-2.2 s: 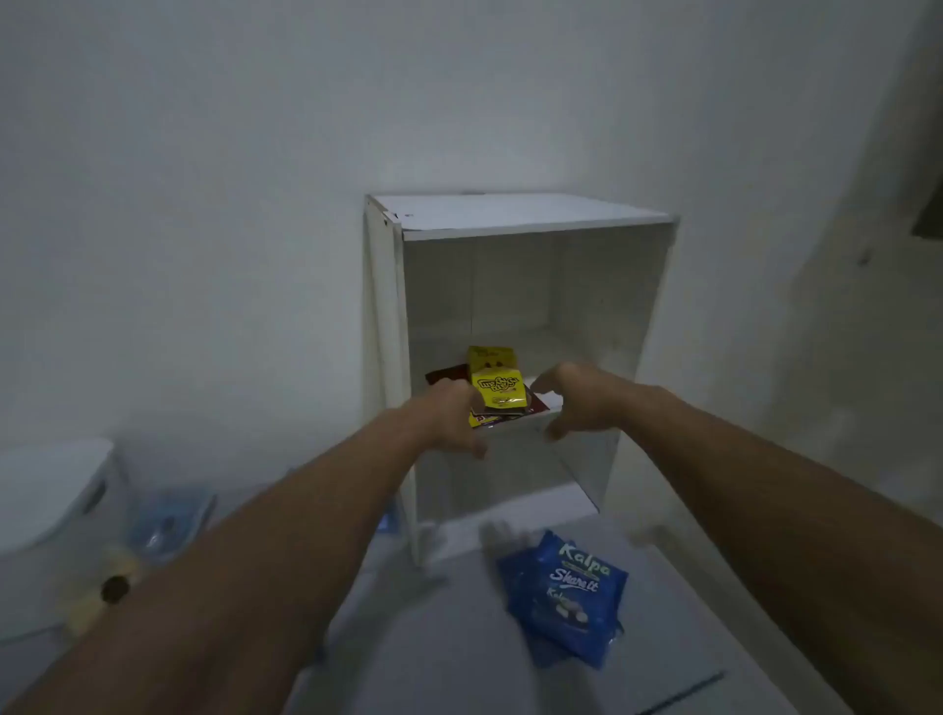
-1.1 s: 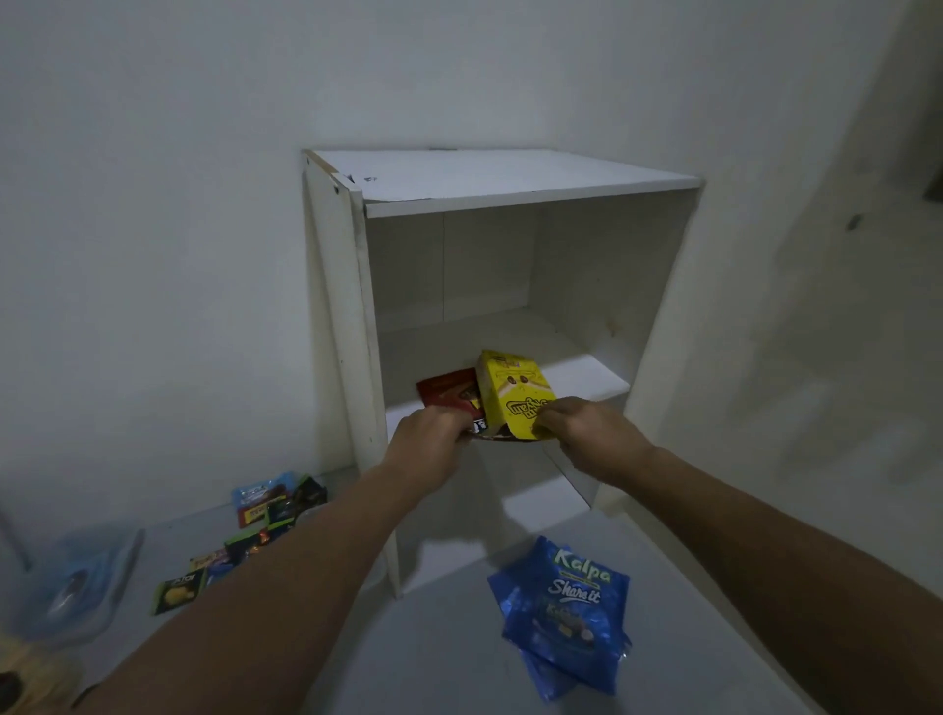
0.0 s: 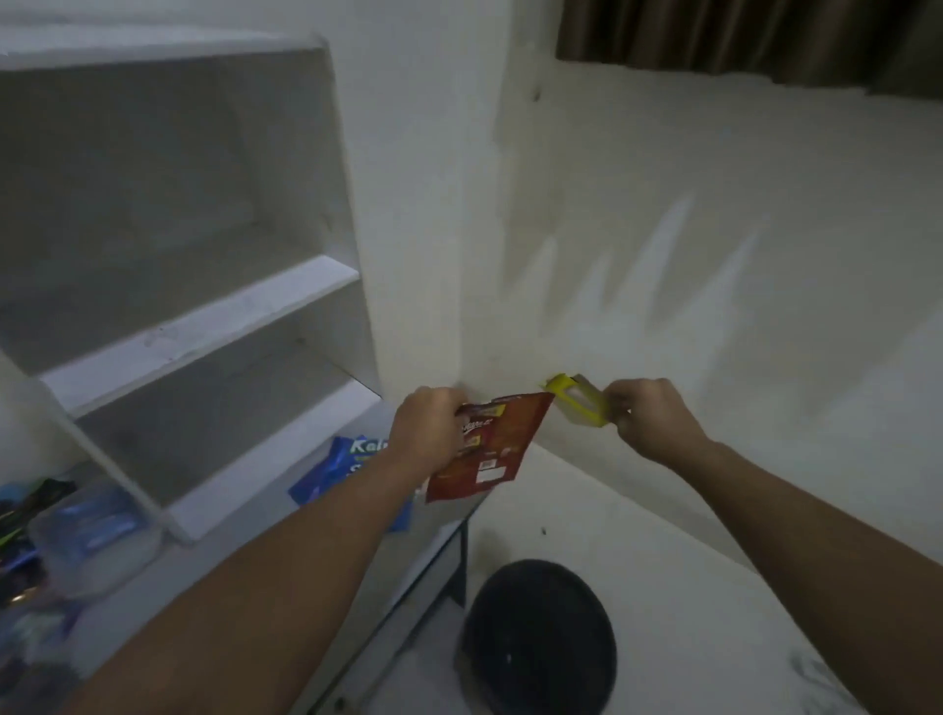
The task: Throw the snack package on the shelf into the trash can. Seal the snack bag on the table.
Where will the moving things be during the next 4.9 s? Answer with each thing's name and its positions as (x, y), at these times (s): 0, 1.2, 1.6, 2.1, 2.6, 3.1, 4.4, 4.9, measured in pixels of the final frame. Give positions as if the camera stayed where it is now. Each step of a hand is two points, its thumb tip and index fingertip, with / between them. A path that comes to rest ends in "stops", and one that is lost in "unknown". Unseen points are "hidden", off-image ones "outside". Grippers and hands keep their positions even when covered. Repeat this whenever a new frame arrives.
yellow snack box: (579, 398) (510, 660) stops
red snack package: (489, 444) (497, 636) (497, 636) (497, 636) (497, 636) (497, 636) (497, 636) hidden
blue Kalpa snack package: (361, 457) (361, 457) (361, 457) (364, 477) (395, 481) (569, 491) (527, 655) (527, 655)
blue Kalpa snack package: (317, 481) (317, 481) (317, 481) (341, 536) (343, 527) (478, 497) hidden hidden
left hand: (462, 416)/(463, 418) (529, 575)/(521, 569) (453, 476)/(449, 473) (307, 488)/(300, 482) (318, 490)/(316, 493) (454, 496)/(446, 488) (522, 590)/(503, 593) (407, 588)/(378, 556)
right hand: (630, 420)/(604, 413) (592, 588)/(592, 581) (500, 478)/(501, 470) (369, 490)/(415, 488) (424, 484)/(437, 482) (589, 508)/(601, 505) (576, 590)/(589, 597) (438, 574)/(452, 545)

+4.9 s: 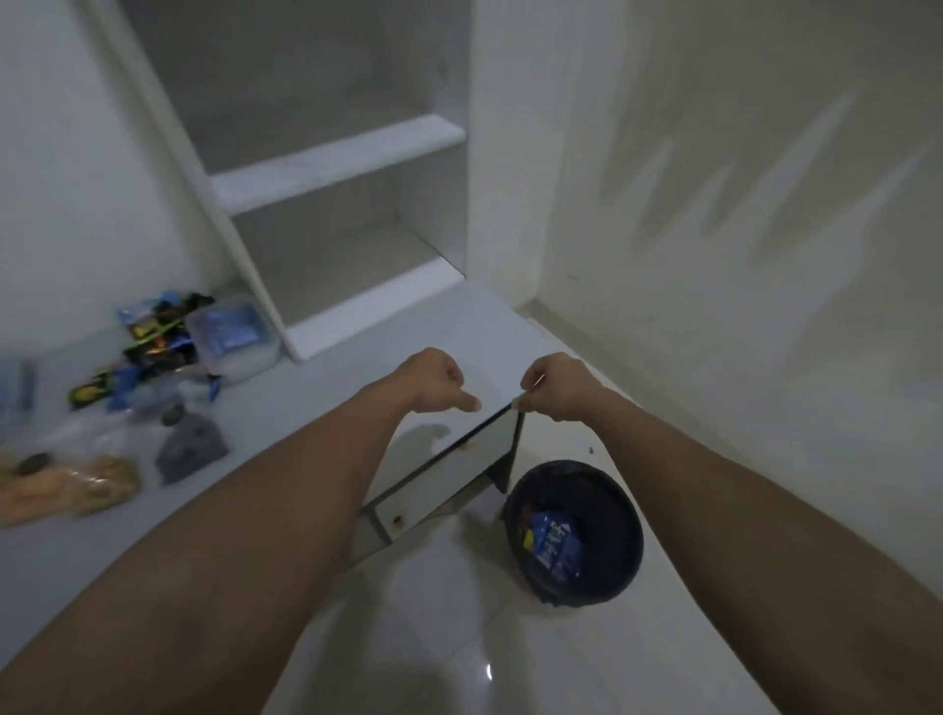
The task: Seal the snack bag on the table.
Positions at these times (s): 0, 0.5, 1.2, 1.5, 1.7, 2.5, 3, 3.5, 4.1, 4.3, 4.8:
left hand: (485, 404)/(461, 382) (93, 504)/(82, 492) outside outside outside outside outside outside outside outside outside
right hand: (511, 405)/(525, 390) (162, 463)/(189, 426) outside outside outside outside outside outside outside outside outside

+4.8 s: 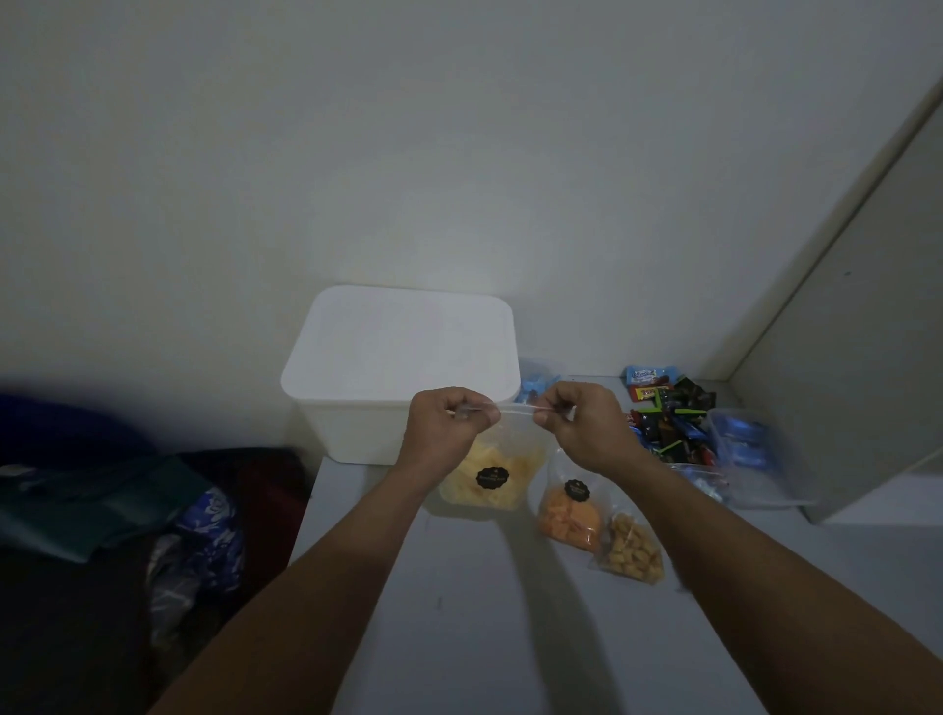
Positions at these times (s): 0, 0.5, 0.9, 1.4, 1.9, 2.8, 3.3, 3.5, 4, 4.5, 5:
clear bag of yellow snacks: (494, 464) (499, 465) (500, 476) (494, 467) (492, 463) (495, 460) (487, 457) (481, 461) (490, 467) (531, 434) (531, 434)
left hand: (496, 410)/(493, 408) (492, 406)/(490, 406) (507, 413)/(505, 414) (498, 414)/(494, 412) (473, 411)/(465, 411) (486, 402)/(486, 416) (486, 425)/(485, 423) (448, 428)/(446, 418) (457, 462)/(460, 464) (534, 475)/(527, 497) (589, 485)/(558, 472)
right hand: (535, 415)/(536, 416) (523, 410)/(525, 411) (511, 419)/(515, 420) (525, 418)/(529, 412) (538, 422)/(544, 419) (520, 429)/(525, 418) (519, 420)/(519, 435) (518, 418)/(522, 436) (525, 393)/(531, 392) (597, 452)/(603, 448) (616, 467)/(620, 462)

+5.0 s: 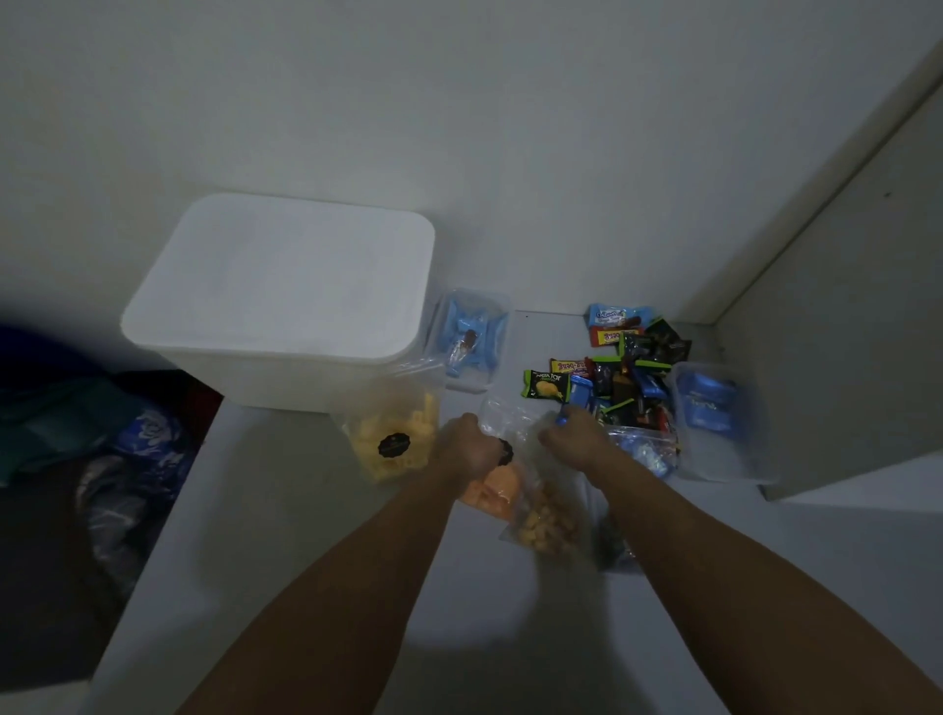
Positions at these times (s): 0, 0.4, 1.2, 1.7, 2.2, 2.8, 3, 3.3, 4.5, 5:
clear bag of orange snacks: (497, 478) (501, 499) (414, 465) (390, 492) (394, 480) (393, 475) (400, 476) (396, 471) (401, 465) (403, 455)
left hand: (503, 452)/(478, 431) (490, 446)/(496, 452) (376, 454)/(385, 435) (364, 460)/(366, 451) (383, 447)/(374, 445) (394, 426)/(389, 426) (403, 424)/(398, 422) (397, 417)/(390, 422) (408, 416)/(401, 415) (388, 408)/(378, 406)
right hand: (546, 429)/(556, 420) (547, 437)/(544, 436) (468, 435)/(460, 419) (443, 446)/(441, 433) (437, 439)/(440, 442) (424, 426)/(429, 427) (431, 422)/(434, 433) (421, 424)/(422, 424) (431, 413)/(433, 415) (448, 409)/(456, 405)

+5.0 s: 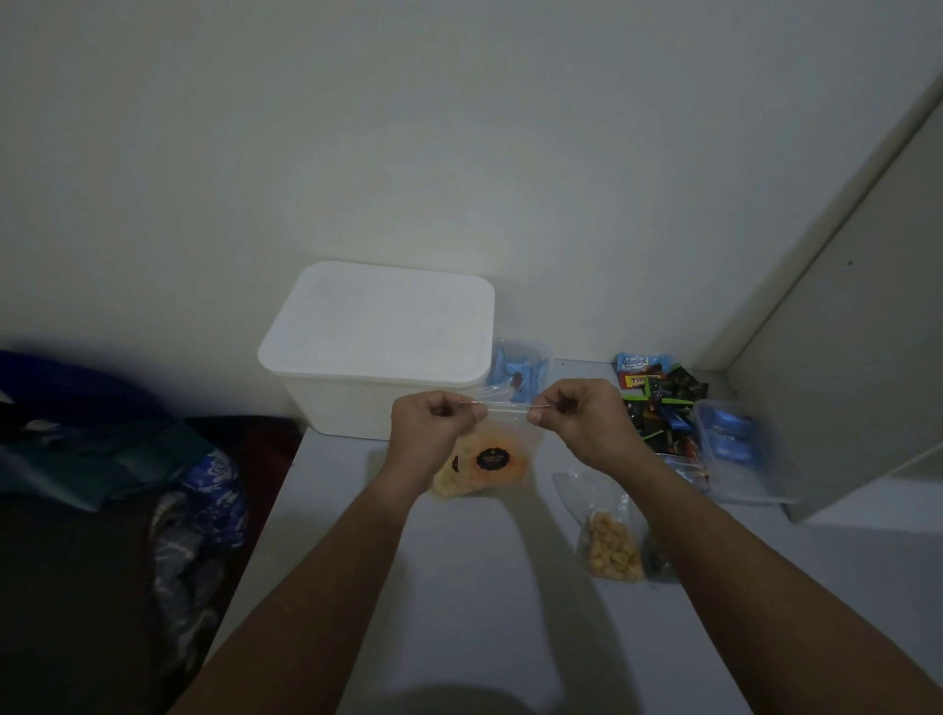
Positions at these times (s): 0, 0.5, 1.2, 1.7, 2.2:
clear bag of orange snacks: (494, 451) (505, 442) (509, 440) (500, 452) (488, 477)
left hand: (485, 411)/(478, 409) (480, 397)/(475, 398) (503, 414)/(508, 419) (470, 438)/(473, 425) (466, 466)/(466, 469)
right hand: (528, 414)/(534, 412) (540, 406)/(547, 406) (528, 416)/(531, 418) (533, 427)/(528, 434) (521, 436)/(519, 437)

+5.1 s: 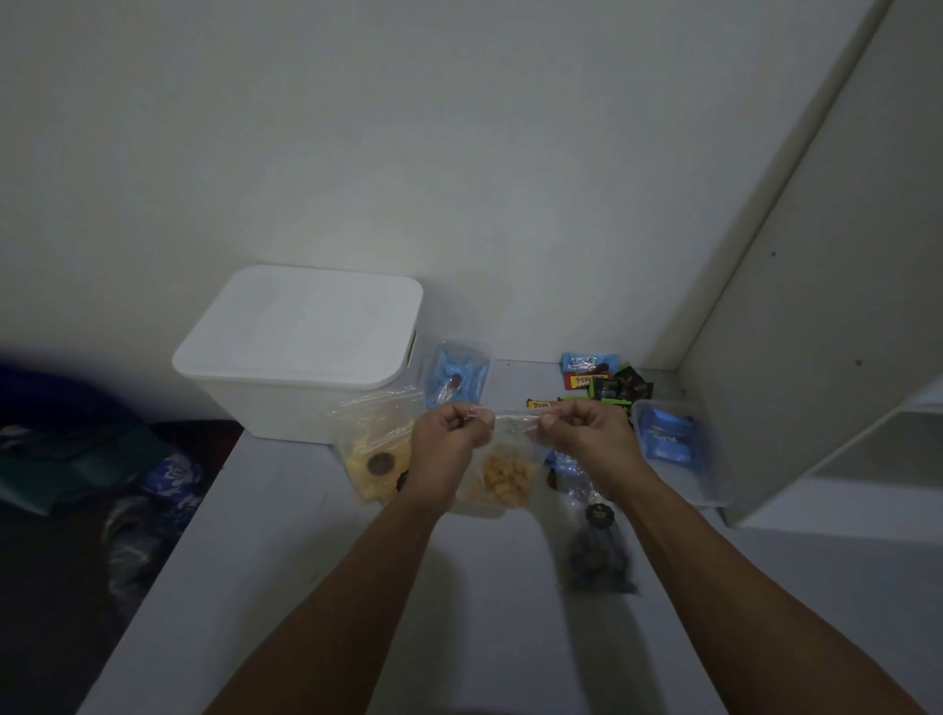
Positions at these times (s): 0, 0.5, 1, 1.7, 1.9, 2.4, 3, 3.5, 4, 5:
clear bag of small tan snacks: (505, 467) (508, 471) (502, 474) (496, 479) (496, 460) (497, 452) (494, 443) (489, 459) (432, 514) (430, 513)
left hand: (491, 423)/(493, 420) (500, 422)/(500, 420) (498, 424)/(499, 422) (490, 415)/(492, 416) (482, 410)/(483, 414) (466, 399)/(449, 407) (489, 410)/(498, 421) (456, 431)/(452, 405) (397, 523)/(401, 512) (563, 506)/(549, 492)
right hand: (543, 421)/(542, 421) (525, 422)/(525, 422) (514, 424)/(517, 428) (514, 423)/(517, 423) (528, 422)/(527, 422) (521, 416)/(526, 414) (509, 420)/(511, 416) (510, 428)/(506, 431) (453, 455)/(449, 452) (608, 481)/(627, 479)

